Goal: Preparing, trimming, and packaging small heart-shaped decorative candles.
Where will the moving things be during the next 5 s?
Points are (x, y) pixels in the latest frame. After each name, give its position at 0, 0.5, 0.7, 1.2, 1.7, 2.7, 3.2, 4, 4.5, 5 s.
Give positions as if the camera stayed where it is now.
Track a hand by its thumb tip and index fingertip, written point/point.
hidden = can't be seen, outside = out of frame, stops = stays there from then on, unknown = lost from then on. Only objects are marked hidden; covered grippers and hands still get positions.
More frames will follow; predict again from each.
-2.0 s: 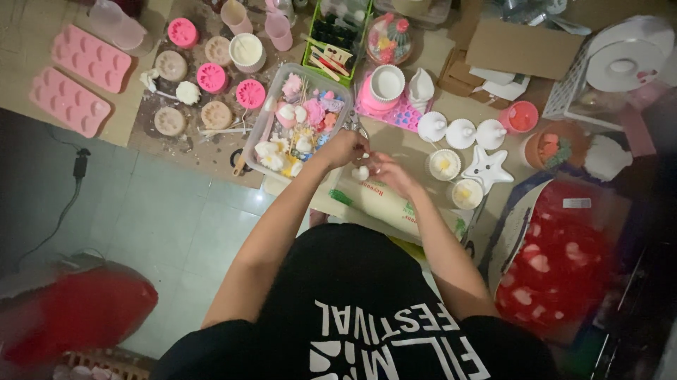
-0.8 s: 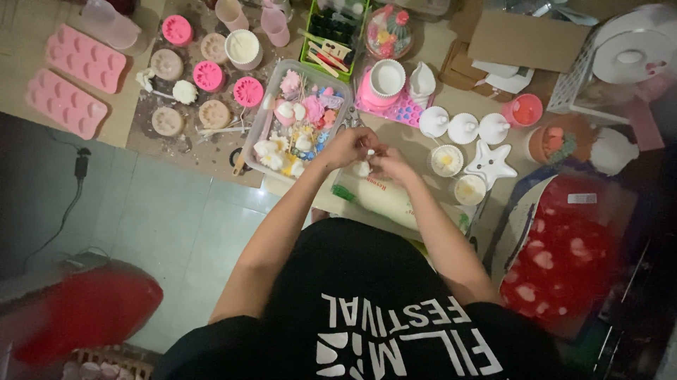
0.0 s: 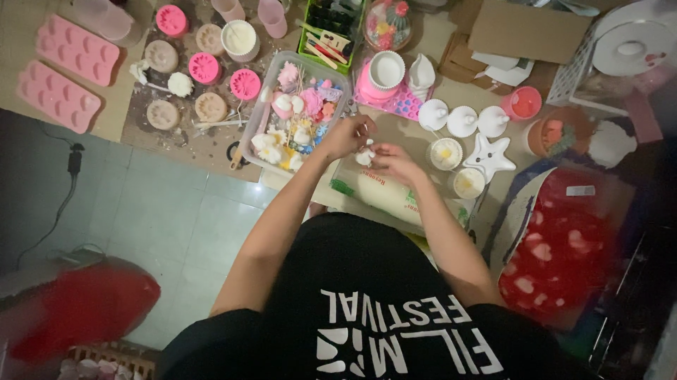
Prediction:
white heart candle in cling film: (364, 157) (365, 158) (365, 161) (371, 163) (366, 163) (373, 162) (374, 163) (377, 157) (382, 155) (434, 154)
black-handled scissors: (473, 228) (473, 228) (473, 228) (473, 228) (473, 228) (450, 282) (401, 237) (409, 206) (389, 205) (479, 245)
left hand: (363, 142)/(371, 131) (364, 140)/(368, 129) (368, 149)/(368, 140) (358, 153)/(366, 143) (363, 165)/(366, 156) (372, 164)/(370, 158) (373, 164)/(372, 161) (376, 156)/(376, 154) (381, 153)/(382, 149) (425, 148)/(427, 147)
right hand: (373, 157)/(365, 150) (365, 168)/(368, 142) (364, 171)/(366, 148) (369, 172)/(371, 156) (395, 171)/(398, 157) (451, 290)/(443, 285) (419, 238)/(387, 256) (415, 229)/(427, 208) (395, 225)/(406, 212) (465, 250)/(477, 259)

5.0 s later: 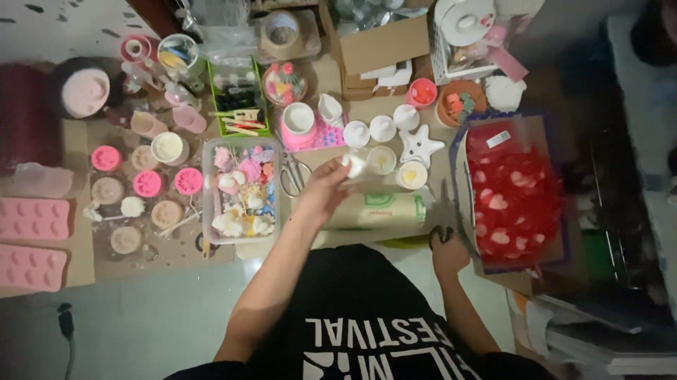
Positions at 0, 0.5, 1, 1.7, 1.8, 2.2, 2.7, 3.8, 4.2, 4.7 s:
white heart candle in cling film: (354, 165) (385, 177) (402, 200) (405, 260) (403, 263) (391, 218) (396, 222) (396, 225) (395, 219) (407, 166)
left hand: (345, 164)/(348, 162) (373, 175)/(380, 168) (391, 200)/(402, 186) (398, 252)/(402, 212) (396, 252)/(411, 234) (385, 223)/(389, 210) (388, 228)/(393, 212) (396, 245)/(405, 226) (397, 233)/(413, 181) (408, 178)/(371, 118)
right hand: (435, 234)/(449, 236) (424, 202)/(424, 185) (407, 200)/(418, 196) (407, 254)/(412, 243) (408, 253)/(410, 241) (433, 213)/(442, 196) (416, 225)/(426, 218) (390, 212)/(382, 221) (411, 223)/(416, 206) (422, 180)/(431, 154)

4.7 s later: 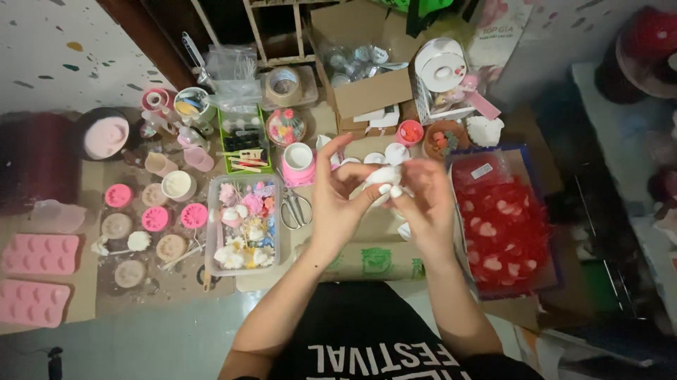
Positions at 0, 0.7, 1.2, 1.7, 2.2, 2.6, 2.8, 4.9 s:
white heart candle in cling film: (384, 178) (384, 202) (385, 206) (392, 205) (402, 212) (322, 244) (252, 278) hidden
left hand: (385, 188)/(351, 138) (378, 210)/(378, 166) (378, 212)/(376, 168) (385, 214)/(380, 167) (390, 217)/(401, 194) (322, 249)/(320, 234) (250, 281)/(248, 272) unknown
right hand: (398, 190)/(404, 168) (405, 186)/(405, 182) (393, 190)/(381, 192) (394, 196)/(377, 197) (396, 201)/(386, 193) (419, 249)/(438, 246) (426, 243)/(431, 245) (297, 259)/(299, 257)

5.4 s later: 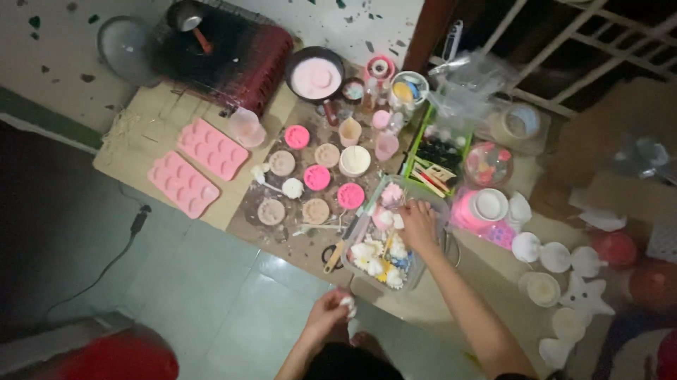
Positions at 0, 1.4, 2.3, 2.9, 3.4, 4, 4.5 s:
white heart candle in cling film: (348, 306) (412, 280) (406, 310) (397, 311) (363, 269) (367, 263) hidden
small white heart candle: (398, 221) (452, 267) (439, 291) (442, 296) (445, 278) (413, 248) hidden
left hand: (346, 306)/(348, 300) (427, 255)/(449, 252) (421, 279)/(439, 273) (404, 286)/(415, 298) (364, 273)/(365, 262) (369, 269)/(367, 263) (384, 252)/(385, 242)
right hand: (399, 230)/(400, 210) (448, 276)/(452, 270) (430, 293)/(445, 276) (442, 303)/(448, 294) (444, 282)/(450, 274) (414, 251)/(416, 243) (424, 261)/(424, 258)

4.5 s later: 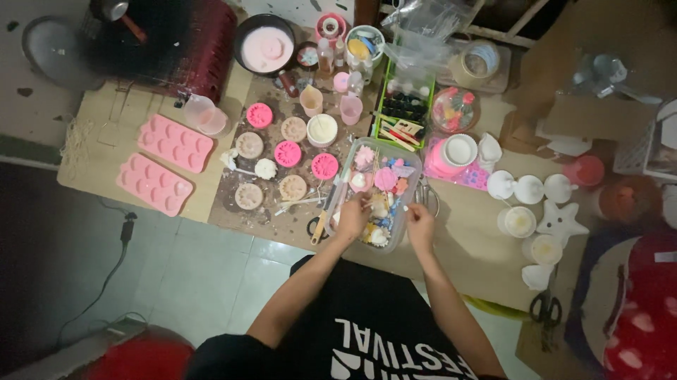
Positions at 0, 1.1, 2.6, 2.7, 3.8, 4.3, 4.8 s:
labelled plastic packet of red pouches: (674, 265) (674, 265) (674, 265) (674, 265) (653, 269) outside (595, 284)
left hand: (368, 208)/(368, 198) (423, 233)/(420, 205) (648, 267)/(659, 266) (662, 256)/(665, 254) (498, 243)/(505, 250) (475, 245)/(481, 251) (617, 295)/(604, 264)
right hand: (408, 209)/(408, 207) (456, 224)/(447, 215) (643, 306)/(665, 289) (658, 301)/outside outside outside (672, 312)/(673, 298)

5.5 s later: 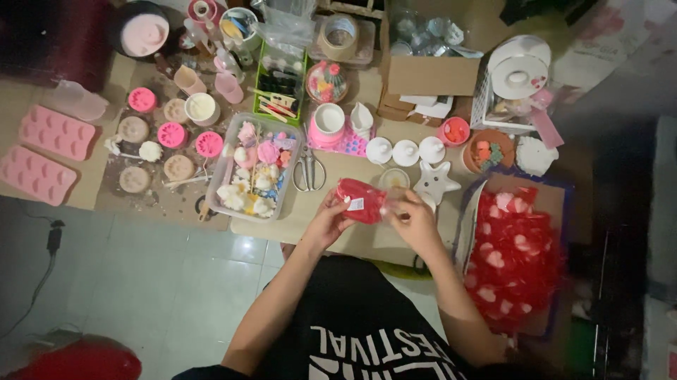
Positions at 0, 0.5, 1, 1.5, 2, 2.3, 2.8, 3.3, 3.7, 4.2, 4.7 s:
small white heart candle: (241, 154) (241, 154) (241, 154) (241, 154) (241, 154) (241, 154) (241, 154) (246, 151) (244, 132) (317, 143) (380, 201)
labelled plastic packet of red pouches: (363, 202) (358, 184) (355, 187) (356, 188) (366, 178) (369, 169) stops
red organza pouch: hidden hidden hidden hidden (391, 190) (362, 198) (320, 211) (181, 211) (178, 193) (264, 174) (343, 215)
red organza pouch: hidden hidden hidden hidden hidden (344, 184) (321, 162) stops
left hand: (347, 200)/(347, 185) (362, 205)/(331, 158) (359, 197)/(339, 167) (354, 188)/(339, 177) (341, 176)/(345, 185) (343, 193)/(343, 193) (313, 210)/(313, 201) (187, 216)/(179, 202) (168, 189)/(174, 184) (269, 171)/(275, 160) (343, 211)/(333, 202)
right hand: (387, 212)/(385, 199) (376, 192)/(378, 176) (370, 196)/(371, 181) (385, 194)/(389, 185) (391, 198)/(390, 197) (375, 197)/(376, 199) (325, 194)/(326, 189) (234, 155)/(234, 138) (225, 142)/(232, 125) (297, 161)/(292, 114) (371, 221)/(370, 184)

